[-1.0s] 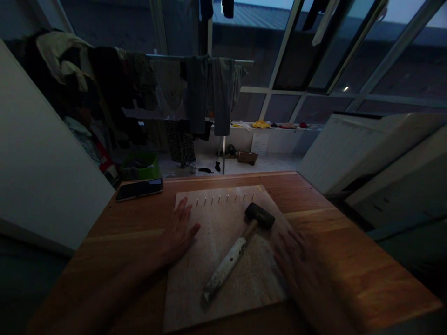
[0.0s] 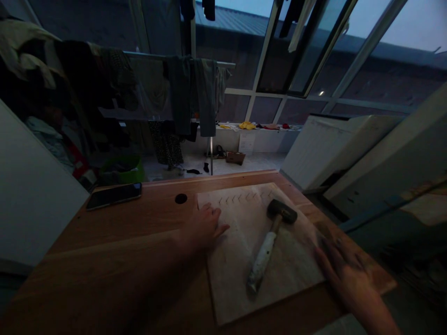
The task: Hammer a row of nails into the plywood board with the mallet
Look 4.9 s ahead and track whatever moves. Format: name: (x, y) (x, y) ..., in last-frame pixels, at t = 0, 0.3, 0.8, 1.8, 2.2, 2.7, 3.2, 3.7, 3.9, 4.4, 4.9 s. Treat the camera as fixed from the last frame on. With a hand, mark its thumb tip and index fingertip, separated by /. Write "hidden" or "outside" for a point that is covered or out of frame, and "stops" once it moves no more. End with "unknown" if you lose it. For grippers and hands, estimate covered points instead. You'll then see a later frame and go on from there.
mallet with white handle: (270, 240) (270, 240) (270, 240) (270, 240) (270, 240) (270, 240) (270, 240) (270, 240) (270, 240) (218, 251) (274, 254)
plywood board: (260, 242) (204, 249) (196, 252) (196, 252) (196, 252) (198, 251) (144, 280) (135, 282) (182, 263) (210, 247) (210, 247)
left hand: (228, 225)/(218, 217) (178, 213)/(174, 203) (172, 201)/(168, 191) (188, 201)/(192, 203) (183, 205)/(187, 199) (146, 240)/(150, 227) unknown
right hand: (328, 261)/(314, 249) (278, 255)/(270, 242) (223, 179)/(220, 184) (200, 199)/(197, 204) (193, 206)/(187, 207) (244, 215)/(242, 210) (209, 243)/(208, 228) (208, 264)/(200, 244) (242, 244)/(237, 229) (230, 237)/(227, 230) (261, 233)/(264, 224)

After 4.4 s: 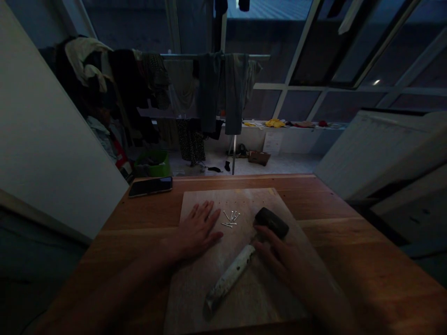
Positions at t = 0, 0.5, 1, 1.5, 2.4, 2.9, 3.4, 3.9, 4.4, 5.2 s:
mallet with white handle: (247, 253) (314, 268) (308, 264) (308, 265) (308, 246) (298, 230) (296, 236) (294, 236) (293, 232) (288, 234)
left hand: (221, 234)/(221, 213) (272, 242)/(278, 211) (262, 235)/(257, 231) (253, 222)/(257, 224) (262, 200)/(267, 197) (263, 200)/(266, 193) (261, 200)/(266, 191) (262, 201)/(266, 193) (256, 228)/(258, 227) (252, 197)/(256, 196)
right hand: (261, 240)/(256, 233) (297, 243)/(299, 233) (290, 237)/(284, 230) (292, 236)/(284, 229) (288, 214)/(284, 213) (282, 200)/(283, 202) (279, 202)/(278, 203) (278, 202)/(277, 204) (279, 201)/(281, 204) (275, 202)/(275, 203)

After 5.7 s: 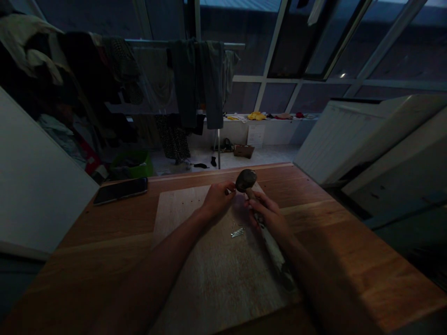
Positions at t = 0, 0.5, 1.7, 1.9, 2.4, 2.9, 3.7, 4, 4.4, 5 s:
mallet with white handle: (263, 228) (264, 226) (273, 223) (274, 225) (278, 239) (269, 241) (252, 231) (252, 230) (259, 226) (259, 228)
steel nail: hidden hidden hidden hidden (223, 185) (225, 193) (222, 191) (223, 191) (224, 193) (225, 196)
left hand: (233, 193)/(237, 191) (234, 194)/(236, 191) (243, 205)/(242, 202) (251, 228)/(254, 224) (224, 190)/(226, 185) (225, 194)/(226, 194) (224, 195)/(227, 189) (223, 197)/(227, 189) (235, 221)/(226, 222) (212, 197)/(213, 196)
right hand: (249, 201)/(247, 196) (250, 198)/(245, 195) (257, 193)/(257, 200) (259, 191)/(260, 201) (250, 204)/(250, 208) (243, 207)/(244, 209) (231, 200)/(233, 207) (234, 201)/(235, 207) (245, 196)/(249, 206) (245, 198)/(248, 206)

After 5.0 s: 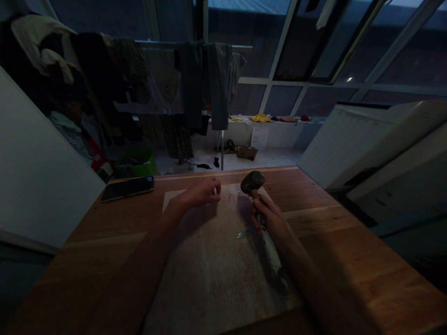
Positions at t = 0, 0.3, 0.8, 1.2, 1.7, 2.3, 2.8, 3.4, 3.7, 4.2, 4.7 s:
mallet with white handle: (265, 230) (265, 231) (264, 232) (264, 232) (264, 232) (254, 231) (244, 235) (253, 230) (264, 223) (262, 226) (257, 226)
left hand: (217, 198)/(218, 197) (216, 198)/(217, 200) (219, 199)/(222, 203) (218, 199)/(220, 203) (218, 199)/(221, 201) (219, 199)/(221, 199) (219, 199)/(222, 199) (222, 200)/(220, 194) (242, 231)/(238, 227) (240, 231)/(243, 235) (214, 194)/(218, 190)
right hand: (251, 200)/(254, 208) (250, 200)/(252, 209) (249, 201)/(251, 208) (249, 201)/(252, 210) (249, 200)/(252, 210) (238, 197)/(239, 206) (229, 203)/(230, 211) (240, 199)/(238, 204) (256, 191)/(253, 199) (254, 192)/(249, 197) (248, 194)/(245, 194)

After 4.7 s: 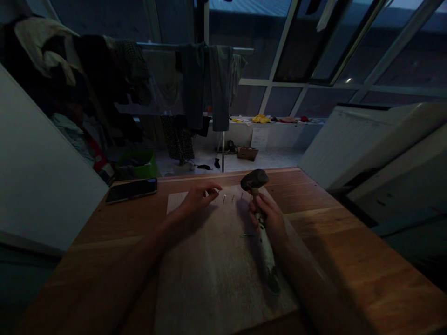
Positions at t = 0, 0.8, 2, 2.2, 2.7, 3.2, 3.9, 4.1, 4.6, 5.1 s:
mallet with white handle: (262, 228) (243, 233) (265, 221) (264, 222) (255, 226) (231, 229) (233, 233) (232, 234) (232, 238) (261, 218)
steel nail: (219, 192) (216, 198) stops
left hand: (218, 195)/(222, 192) (214, 200)/(216, 199) (247, 238)/(251, 245) (250, 243)/(251, 246) (204, 200)/(208, 197) (206, 200)/(210, 200) (207, 202)/(212, 199) (207, 202)/(212, 194) (206, 202)/(211, 194) (245, 243)/(245, 245)
right hand: (253, 196)/(249, 196) (232, 203)/(229, 208) (261, 191)/(253, 190) (259, 191)/(252, 191) (248, 195)/(243, 194) (221, 200)/(217, 197) (221, 204)/(219, 203) (219, 205)/(219, 208) (215, 208)/(216, 211) (256, 188)/(250, 190)

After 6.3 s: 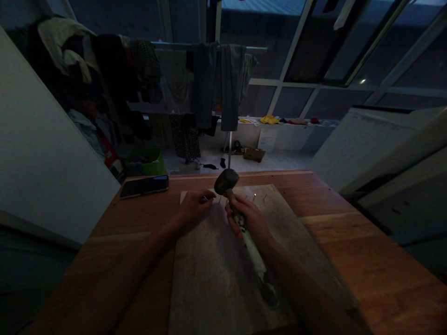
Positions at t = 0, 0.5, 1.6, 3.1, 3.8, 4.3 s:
mallet with white handle: (244, 233) (241, 236) (269, 222) (235, 237) (233, 242) (284, 261)
left hand: (211, 201)/(216, 199) (211, 200)/(214, 200) (231, 218)/(236, 215) (203, 203)/(204, 205) (202, 204)/(204, 205) (188, 208)/(190, 199)
right hand: (230, 200)/(228, 204) (228, 205)/(226, 211) (259, 191)/(251, 189) (220, 209)/(214, 210) (214, 214)/(210, 215) (277, 224)/(269, 234)

